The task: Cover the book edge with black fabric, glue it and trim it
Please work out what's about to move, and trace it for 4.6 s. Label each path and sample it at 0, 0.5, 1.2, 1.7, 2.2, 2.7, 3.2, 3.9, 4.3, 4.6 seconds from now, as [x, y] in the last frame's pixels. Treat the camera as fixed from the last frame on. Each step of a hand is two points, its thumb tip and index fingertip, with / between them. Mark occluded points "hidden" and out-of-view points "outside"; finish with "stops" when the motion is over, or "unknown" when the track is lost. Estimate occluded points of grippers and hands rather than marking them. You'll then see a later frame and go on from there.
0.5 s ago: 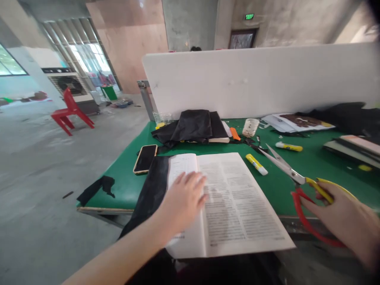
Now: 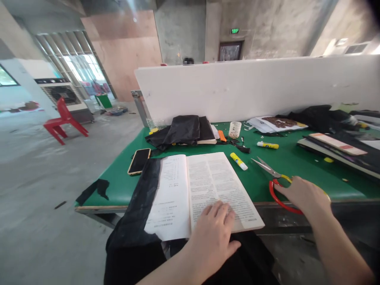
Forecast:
scissors with red and yellow handles: [280, 180] [234, 164] [211, 153] [231, 157] [250, 165] [270, 173] [260, 173] [266, 175] stops
open book with black fabric cover: [188, 196] [185, 196] [182, 176] [183, 182] [185, 187] [184, 190] [189, 195] stops
left hand: [238, 240]/[235, 212] [173, 177]/[174, 165] [174, 177]/[177, 166] [175, 181]/[177, 168] [179, 179]/[178, 170] [211, 211]/[210, 189] [233, 228]/[231, 213] [257, 230]/[248, 214] [251, 225]/[247, 220] [248, 214]/[243, 216]
right hand: [278, 187]/[290, 190] [229, 163]/[233, 158] [202, 153]/[206, 150] [222, 159]/[226, 150] unknown

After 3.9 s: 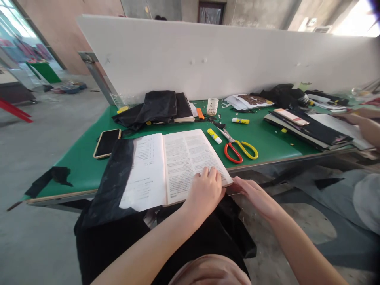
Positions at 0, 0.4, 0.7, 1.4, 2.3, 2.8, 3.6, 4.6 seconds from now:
left hand: [224, 187]/[218, 177] [220, 184]/[218, 182] [218, 176]/[214, 179] [186, 157]/[182, 168] [178, 156]/[176, 146] [159, 159]/[152, 147] [164, 165]/[160, 159] [133, 164]/[121, 160]
right hand: [234, 176]/[221, 180] [230, 176]/[219, 183] [234, 170]/[221, 178] [223, 182]/[217, 179] [213, 173]/[216, 181] [210, 174]/[214, 184] [196, 136]/[200, 139] [202, 141]/[206, 145]

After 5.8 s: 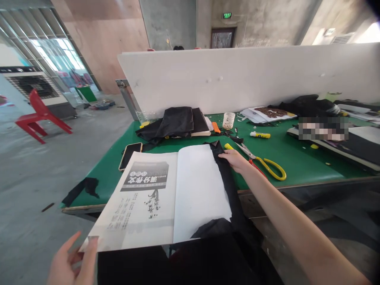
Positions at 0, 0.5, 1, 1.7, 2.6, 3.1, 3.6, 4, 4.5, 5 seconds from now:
open book with black fabric cover: [175, 195] [175, 194] [176, 192] [177, 187] [177, 184] stops
right hand: [218, 157]/[219, 156] [221, 152]/[220, 151] [227, 150]/[226, 142] [226, 150]/[222, 151] [224, 153]/[224, 156] [229, 154]/[223, 157] [234, 152]/[228, 150] [257, 165]/[263, 160] [254, 166]/[262, 164] [262, 161]/[265, 163]

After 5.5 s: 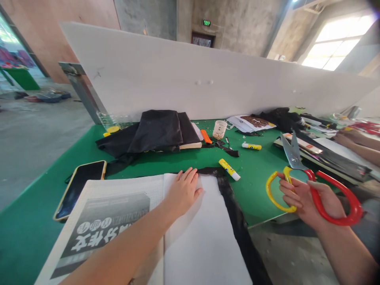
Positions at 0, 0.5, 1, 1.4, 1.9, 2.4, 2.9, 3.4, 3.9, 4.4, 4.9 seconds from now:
scissors with red and yellow handles: [302, 180] [259, 190] [246, 186] [240, 184] [241, 184] [241, 184] [242, 186] [245, 181] [261, 180] [253, 173] [262, 180]
small black fabric scrap: hidden hidden hidden hidden hidden hidden hidden [190, 166] [184, 158] [188, 155] [188, 155]
left hand: [202, 188]/[200, 176] [201, 185]/[200, 173] [199, 183]/[202, 171] [199, 182]/[202, 171] [198, 182]/[201, 172] [198, 182]/[201, 172] [198, 182]/[201, 172] [191, 175]/[189, 160] [187, 166]/[186, 151] [218, 185]/[216, 171] [219, 188]/[217, 171]
right hand: [301, 178]/[277, 181] [261, 202]/[263, 180] [246, 193]/[250, 178] [238, 190]/[245, 180] [239, 192]/[248, 183] [239, 191]/[251, 187] [243, 193]/[249, 185] [247, 187]/[253, 179] [260, 181]/[271, 188] [255, 174]/[256, 166] [221, 193]/[221, 174]

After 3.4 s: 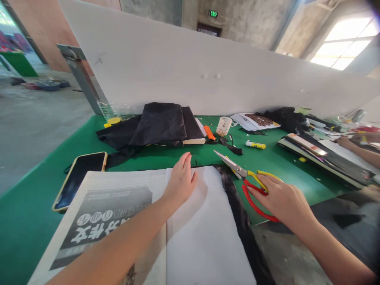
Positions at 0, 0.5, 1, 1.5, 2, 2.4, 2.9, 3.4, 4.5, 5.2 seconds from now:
scissors with red and yellow handles: [248, 180] [264, 179] [257, 171] [266, 179] stops
open book with black fabric cover: [166, 224] [166, 224] [167, 226] [169, 223] [169, 225] [170, 229] [174, 259] [173, 279] outside outside
small black fabric scrap: [194, 162] [189, 153] [212, 161] stops
left hand: [195, 171]/[194, 155] [191, 162]/[190, 147] [222, 183]/[220, 168] [223, 186]/[221, 168] [223, 187]/[223, 172] [223, 188]/[224, 172] [225, 216]/[224, 190] outside outside outside
right hand: [252, 186]/[258, 178] [265, 180]/[276, 188] [260, 173]/[261, 165] [225, 190]/[225, 172] [222, 198]/[227, 171] [220, 210]/[223, 177] [259, 196]/[254, 181] [271, 244]/[261, 258] [271, 257]/[254, 253] [280, 280]/[259, 264]

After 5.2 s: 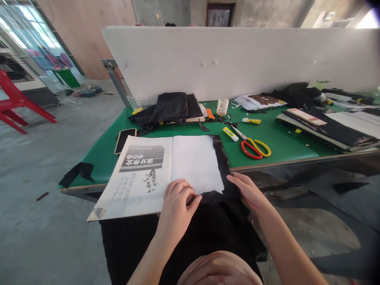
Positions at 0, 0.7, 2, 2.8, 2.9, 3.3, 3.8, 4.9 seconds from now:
left hand: [197, 195]/[196, 199] [191, 195]/[193, 198] [187, 198]/[189, 201] [177, 206]/[183, 198] [173, 212]/[178, 204] [205, 218]/[215, 206] [190, 208]/[198, 200] [174, 236]/[178, 228]
right hand: [228, 176]/[221, 175] [246, 164]/[247, 163] [248, 149]/[255, 144] [255, 148]/[258, 139] [257, 155]/[258, 149] [232, 188]/[231, 208] [223, 199]/[226, 207] [255, 149]/[256, 144]

